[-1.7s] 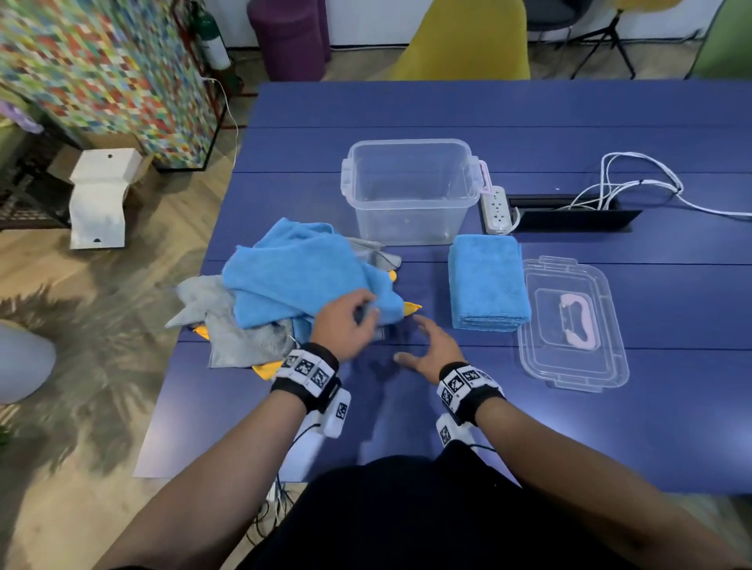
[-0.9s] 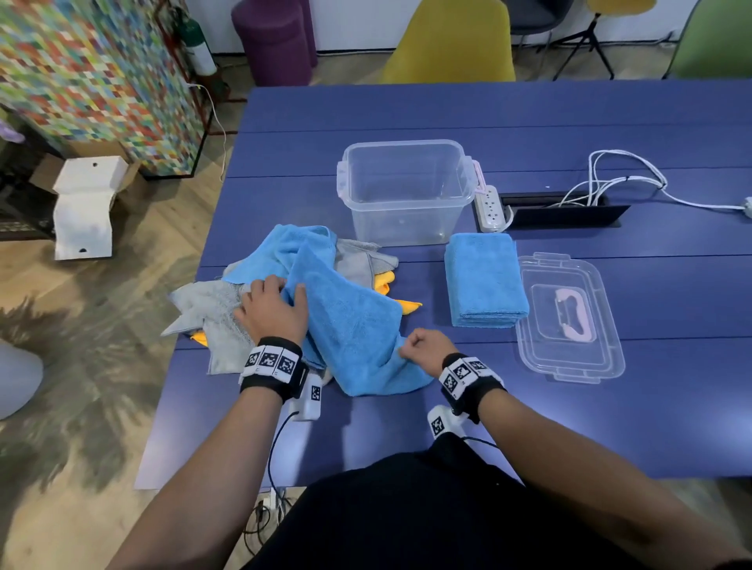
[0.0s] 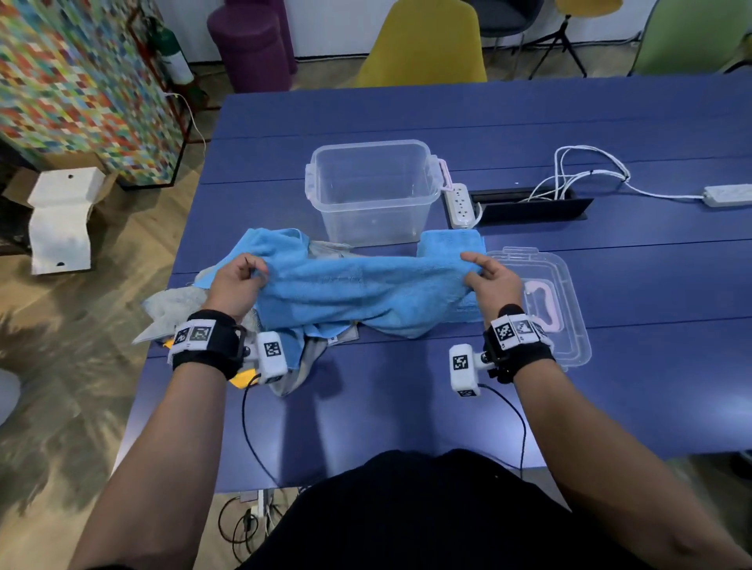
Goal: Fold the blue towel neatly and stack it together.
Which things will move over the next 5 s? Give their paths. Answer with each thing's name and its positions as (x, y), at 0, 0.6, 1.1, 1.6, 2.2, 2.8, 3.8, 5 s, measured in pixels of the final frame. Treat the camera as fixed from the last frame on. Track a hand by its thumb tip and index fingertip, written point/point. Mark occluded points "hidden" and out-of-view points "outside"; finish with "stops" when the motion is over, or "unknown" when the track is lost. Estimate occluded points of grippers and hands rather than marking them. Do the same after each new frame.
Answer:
blue microfiber towel: (367, 291) (358, 296) (359, 333) (389, 359) (392, 379) (392, 380) (394, 392) (394, 391)
left hand: (265, 282)/(268, 272) (263, 295)/(268, 268) (255, 297)/(267, 281) (300, 324)/(298, 319) (297, 332)/(293, 339) (309, 368)/(300, 368) (310, 375)/(296, 381) (297, 363)/(297, 383)
right hand: (466, 283)/(461, 260) (447, 280)/(453, 257) (476, 326)/(481, 323) (486, 335)/(489, 347) (490, 332)/(493, 339) (471, 384)/(488, 390) (471, 374)/(482, 370) (466, 333)/(476, 355)

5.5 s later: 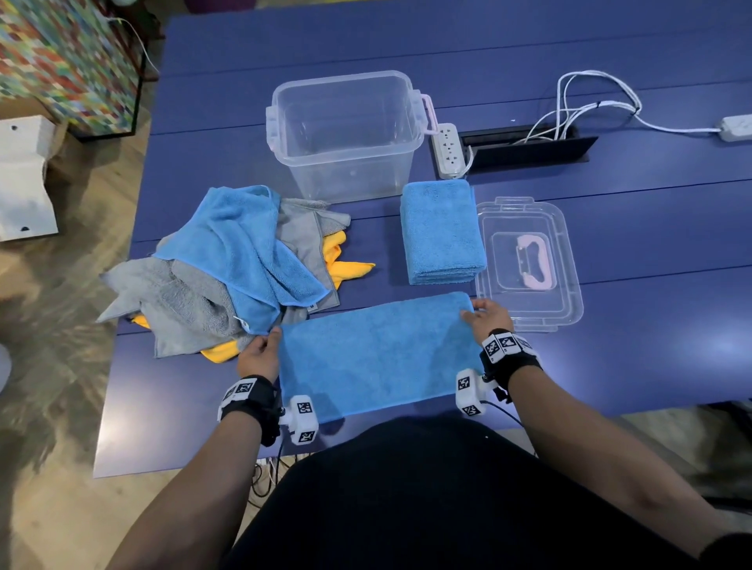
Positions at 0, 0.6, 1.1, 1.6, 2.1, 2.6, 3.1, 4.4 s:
blue microfiber towel: (378, 355) (381, 351) (385, 356) (379, 358) (379, 358) (380, 359) (412, 348) (401, 356)
left hand: (278, 326)/(282, 347) (292, 342)/(290, 342) (305, 365)/(291, 337) (344, 362)/(339, 336) (304, 342)/(282, 326) (305, 339)/(292, 337) (371, 318)/(368, 321) (332, 349)/(326, 352)
right hand: (461, 311)/(468, 309) (468, 312)/(475, 307) (472, 345)/(479, 310) (412, 368)/(393, 329) (426, 358)/(454, 305) (415, 362)/(426, 343) (370, 364)/(383, 346) (382, 380)/(397, 350)

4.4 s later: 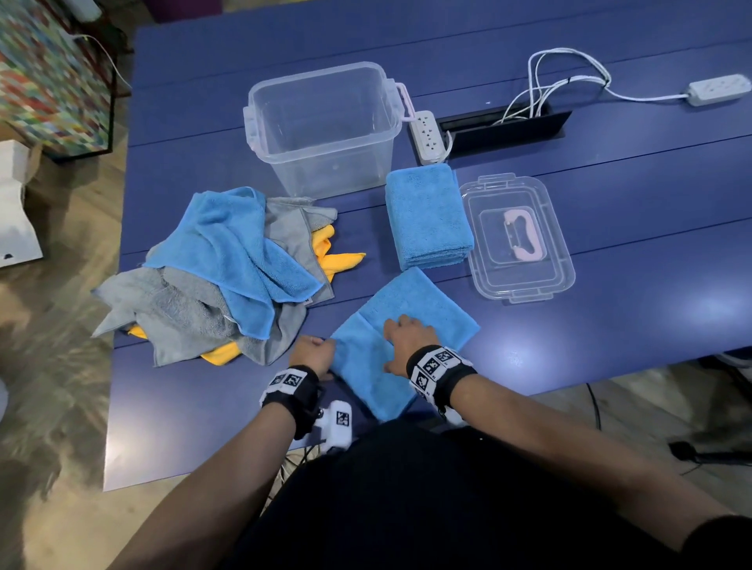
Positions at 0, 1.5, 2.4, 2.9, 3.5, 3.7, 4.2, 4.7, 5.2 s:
blue microfiber towel: (399, 341) (424, 325) (429, 328) (410, 346) (404, 335) (398, 325) (428, 196) (432, 201) (429, 203)
left hand: (331, 341)/(325, 344) (397, 297)/(385, 305) (410, 300)/(389, 299) (409, 318)/(391, 317) (383, 317)/(360, 334) (384, 289)/(388, 312) (414, 182)/(400, 185) (417, 202)/(393, 175) (425, 202)/(412, 176)
right hand: (383, 366)/(394, 336) (446, 340)/(455, 321) (463, 337)/(453, 323) (414, 335)/(429, 313) (423, 330)/(415, 316) (414, 316)/(394, 293) (463, 178)/(458, 173) (466, 191)/(458, 160) (444, 190)/(439, 173)

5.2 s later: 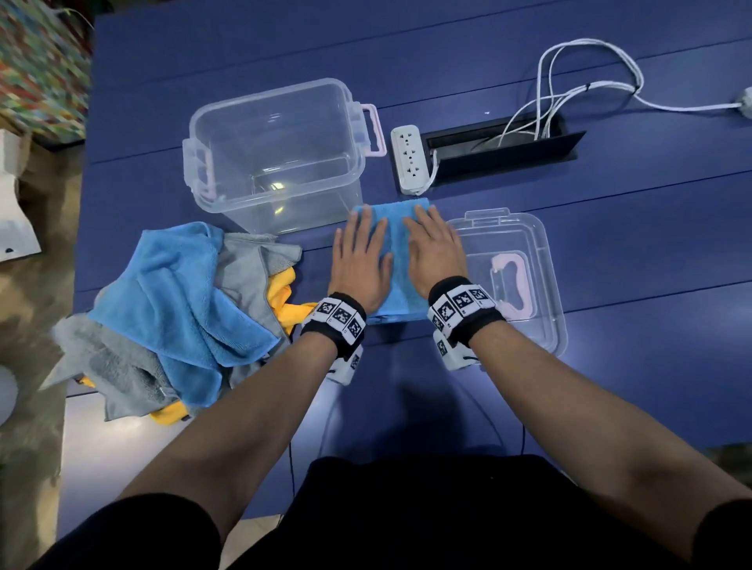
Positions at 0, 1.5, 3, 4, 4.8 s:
blue microfiber towel: (179, 304) (212, 326) (306, 409) (356, 427) (346, 426)
left hand: (392, 255)/(379, 221) (263, 391)/(265, 393) (253, 494)/(266, 462) (270, 423)/(262, 436) (240, 398)/(238, 405)
right hand: (415, 242)/(411, 219) (316, 344)/(318, 346) (338, 428)/(334, 402) (441, 421)/(448, 413) (422, 379)/(434, 391)

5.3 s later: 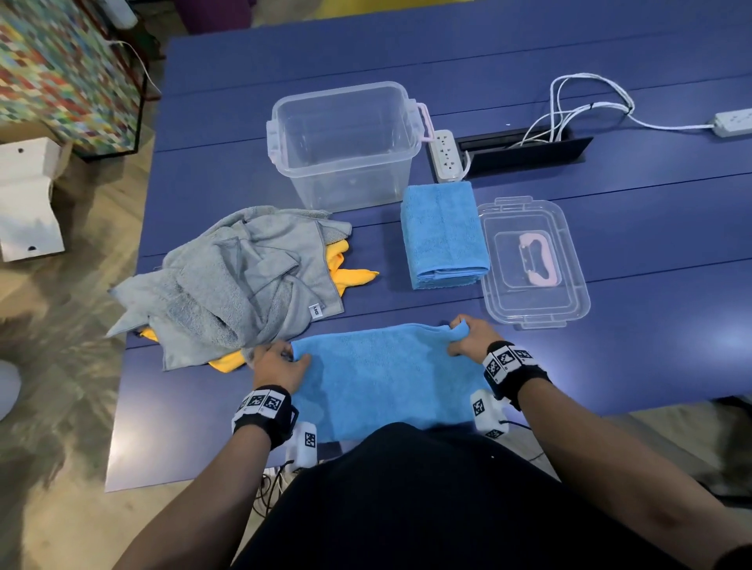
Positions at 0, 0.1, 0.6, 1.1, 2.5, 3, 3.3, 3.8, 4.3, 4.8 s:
blue microfiber towel: (388, 377) (389, 377) (388, 378) (387, 378) (385, 369) (406, 366) (415, 363) (423, 361) (427, 352) (437, 357)
left hand: (305, 358)/(294, 362) (306, 363)/(298, 361) (318, 362)/(307, 365) (299, 358)/(302, 353) (314, 369)/(296, 372) (365, 367)/(353, 355) (346, 341)/(350, 329) (358, 335)/(339, 324) (371, 327)/(356, 320) (412, 339)/(407, 334)
right hand: (454, 354)/(458, 339) (453, 352)/(462, 335) (471, 320)/(471, 315) (463, 322)/(474, 322) (437, 350)/(459, 310) (407, 322)/(399, 331) (378, 357)/(390, 339) (399, 362)/(399, 358) (370, 377)/(383, 337) (441, 352)/(436, 335)

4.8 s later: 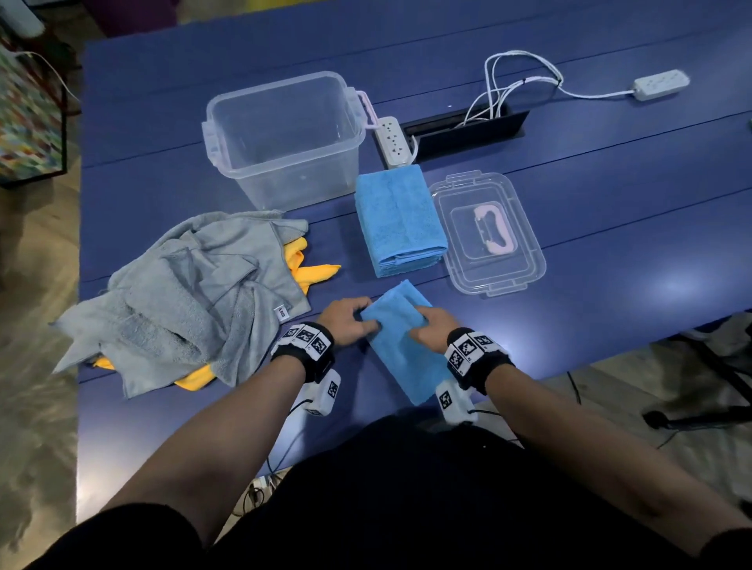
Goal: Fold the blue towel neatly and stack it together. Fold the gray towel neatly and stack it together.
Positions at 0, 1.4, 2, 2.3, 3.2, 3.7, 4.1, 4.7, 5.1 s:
blue microfiber towel: (408, 340) (368, 345) (368, 348) (372, 344) (392, 221) (399, 207) stops
left hand: (381, 326)/(375, 322) (376, 383)/(361, 331) (353, 337)/(333, 348) (369, 339)/(366, 329) (366, 217)/(337, 203) (378, 203)/(371, 195) (397, 205)/(387, 182) (382, 191)/(350, 180) (386, 212)/(375, 232)
right hand: (411, 335)/(405, 319) (392, 359)/(383, 338) (393, 343)/(400, 325) (396, 347)/(395, 326) (416, 208)/(416, 207) (424, 196)/(428, 189) (413, 192)/(412, 175) (421, 183)/(442, 160) (428, 205)/(435, 202)

